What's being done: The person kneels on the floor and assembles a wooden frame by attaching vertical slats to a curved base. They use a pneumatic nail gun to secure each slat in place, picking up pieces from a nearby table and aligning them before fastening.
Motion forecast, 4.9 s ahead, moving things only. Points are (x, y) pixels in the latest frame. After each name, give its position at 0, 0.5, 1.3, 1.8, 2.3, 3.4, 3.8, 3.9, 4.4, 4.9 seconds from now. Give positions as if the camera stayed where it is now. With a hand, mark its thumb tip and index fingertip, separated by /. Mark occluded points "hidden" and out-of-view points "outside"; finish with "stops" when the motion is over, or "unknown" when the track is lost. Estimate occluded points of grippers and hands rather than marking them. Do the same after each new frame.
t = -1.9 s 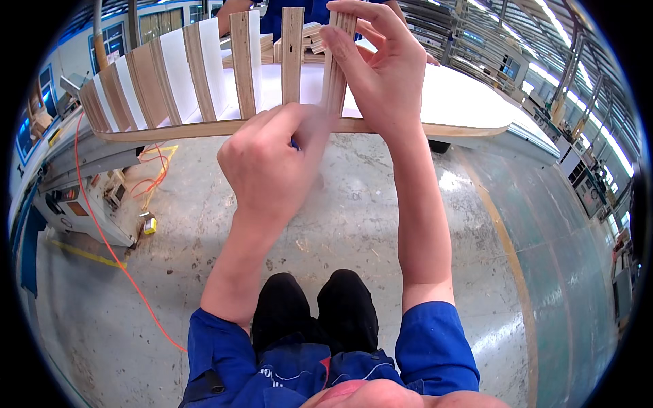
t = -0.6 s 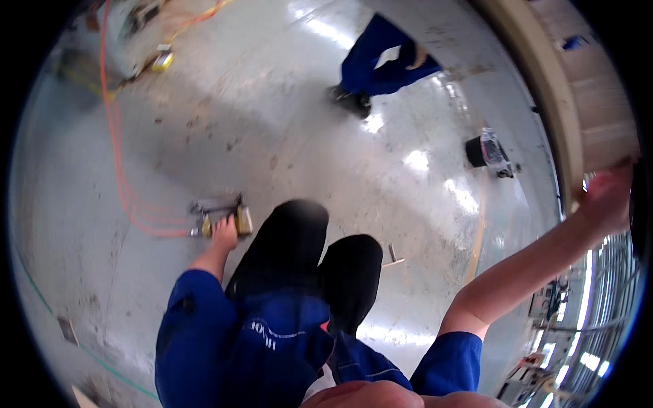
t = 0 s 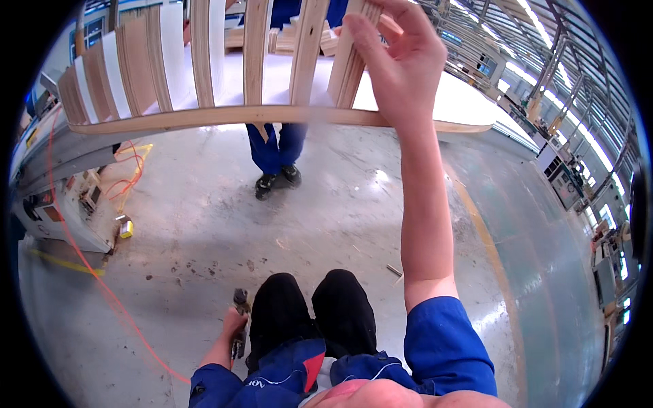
olive-green pneumatic nail gun: (240, 316) (253, 223) (354, 214) (352, 215) (357, 219) (361, 228) (363, 228) (364, 229) (367, 237) (262, 249)
white-faced plywood slat: (349, 56) (365, 64) (376, 85) (372, 82) (372, 68) (370, 75) (366, 66) (369, 68) (362, 66) (379, 52)
left hand: (252, 312)/(247, 313) (241, 214)/(254, 204) (307, 189)/(325, 184) (316, 188)/(320, 225) (319, 194)/(328, 213) (318, 207)/(339, 204) (321, 206)/(341, 212) (321, 207)/(340, 212) (323, 211)/(341, 212) (256, 235)/(262, 236)
right hand: (358, 28)/(367, 4) (353, 24)/(363, 0) (353, 19)/outside (349, 20)/outside (347, 20)/outside (350, 19)/outside (349, 23)/(358, 0) (350, 23)/outside (347, 23)/(357, 1) (340, 117)/(342, 84)

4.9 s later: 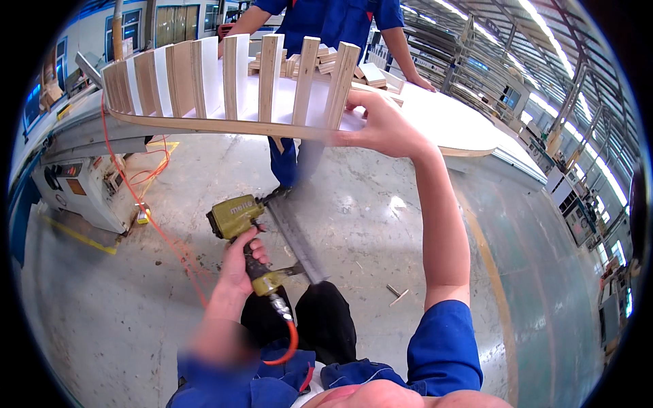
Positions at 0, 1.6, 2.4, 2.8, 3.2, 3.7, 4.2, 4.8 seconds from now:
olive-green pneumatic nail gun: (257, 240) (232, 337) (232, 337) (232, 337) (232, 337) hidden hidden hidden
white-faced plywood slat: (372, 74) (372, 74) (424, 87) (410, 158) (377, 148) (325, 178) (296, 190) (281, 190)
left hand: (255, 230)/(260, 232) (232, 179)/(225, 162) (366, 119)/(347, 39) (354, 92)/(379, 89) (309, 100)/(344, 79) (286, 177)/(292, 108) (275, 190)/(279, 126) (277, 194)/(276, 104)
right hand: (327, 132)/(334, 105) (364, 74)/(385, 78) (447, 120)/(425, 87) (438, 196)/(418, 155) (423, 170)/(399, 152) (361, 197)/(356, 189) (337, 209)/(336, 208) (323, 222)/(319, 221)

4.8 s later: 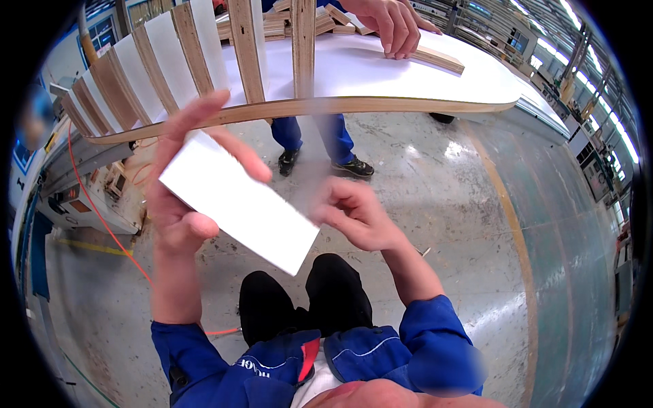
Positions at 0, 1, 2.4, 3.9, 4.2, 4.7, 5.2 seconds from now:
white-faced plywood slat: (240, 202) (254, 164) (361, 38) (360, 39) (356, 36) (354, 37) (360, 38)
left hand: (211, 238)/(218, 84) (203, 128)/(260, 71) (403, 24)/outside (375, 34)/(345, 5) (391, 49)/outside (377, 34)/(339, 4) (382, 37)/(345, 3)
right hand: (317, 213)/(313, 211) (316, 199)/(315, 199) (351, 100)/(343, 59) (355, 97)/(355, 81) stops

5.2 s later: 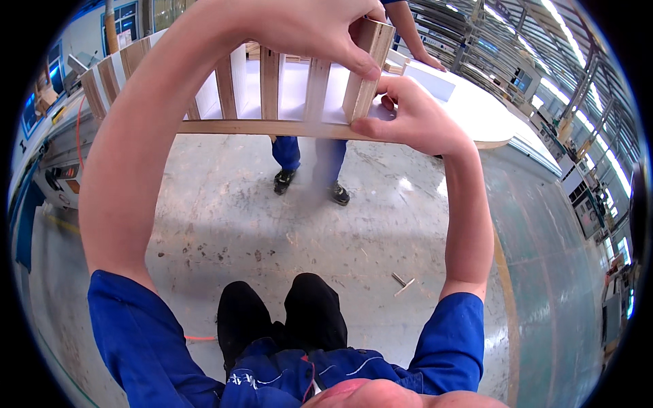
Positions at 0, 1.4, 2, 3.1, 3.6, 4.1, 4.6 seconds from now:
olive-green pneumatic nail gun: hidden hidden hidden hidden (225, 322) (241, 327) (246, 334)
white-faced plywood slat: (366, 73) (359, 71) (357, 72) (363, 73) (363, 73) (395, 71) (397, 70)
left hand: (384, 76)/(358, 41) (379, 71)/(364, 35) (329, 137)/(351, 126) (310, 141)/(339, 129) (246, 238)/(247, 230) (250, 332)/(246, 331) (257, 334)/(253, 336)
right hand: (355, 125)/(358, 110) (375, 28)/(365, 9) (368, 33)/(363, 18) (368, 32)/(364, 17) (384, 35)/(375, 20) (416, 37)/(406, 18) (427, 40)/(417, 22)

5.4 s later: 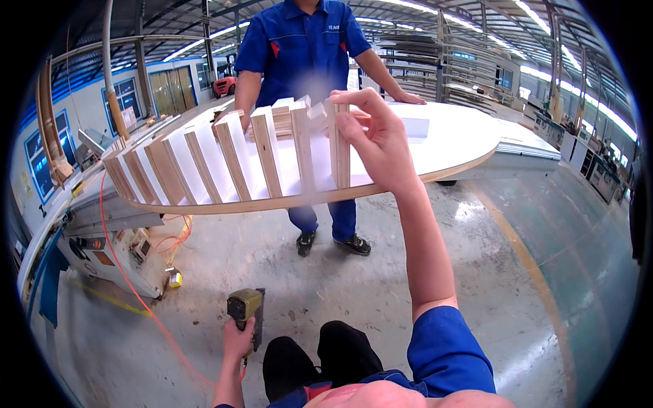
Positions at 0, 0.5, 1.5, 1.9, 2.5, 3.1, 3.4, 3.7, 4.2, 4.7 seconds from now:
olive-green pneumatic nail gun: (247, 314) (278, 297) (325, 283) (325, 287) (340, 274) (340, 280) (341, 277) (345, 275) (350, 267) (349, 268)
white-faced plywood slat: (341, 143) (344, 142) (344, 141) (340, 145) (337, 143) (336, 143) (337, 141) (335, 152) (326, 151) (322, 147)
left hand: (253, 320)/(251, 327) (273, 311)/(285, 306) (306, 281)/(322, 273) (307, 278)/(323, 270) (315, 267)/(330, 260) (316, 271)/(330, 265) (315, 269)/(330, 262) (315, 264)/(323, 293) (325, 249)/(331, 282) (327, 253)/(340, 262)
right hand: (338, 115)/(335, 102) (338, 115)/(335, 102) (337, 115)/(334, 101) (338, 116)/(333, 100) (332, 116)/(328, 98) (334, 111)/(330, 96) (336, 111)/(331, 94) (329, 110)/(325, 96) (323, 110)/(318, 95) (319, 115)/(316, 97)

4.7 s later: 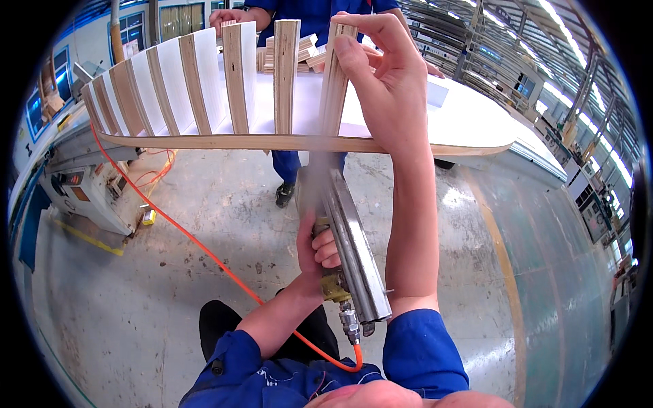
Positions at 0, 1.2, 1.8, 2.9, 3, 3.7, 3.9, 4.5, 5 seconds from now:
olive-green pneumatic nail gun: (335, 233) (339, 239) (339, 235) (339, 241) (337, 240) (341, 244) (341, 243) (347, 245) (348, 246)
white-faced plywood slat: (336, 80) (342, 79) (344, 80) (340, 81) (341, 79) (350, 78) (341, 80) stops
left hand: (312, 210)/(326, 224) (313, 218)/(330, 226) (316, 216)/(328, 232) (315, 222)/(328, 240) (315, 223)/(328, 240) (313, 224)/(335, 223) (314, 221)/(318, 250) (320, 221)/(324, 260) (318, 226)/(335, 232)

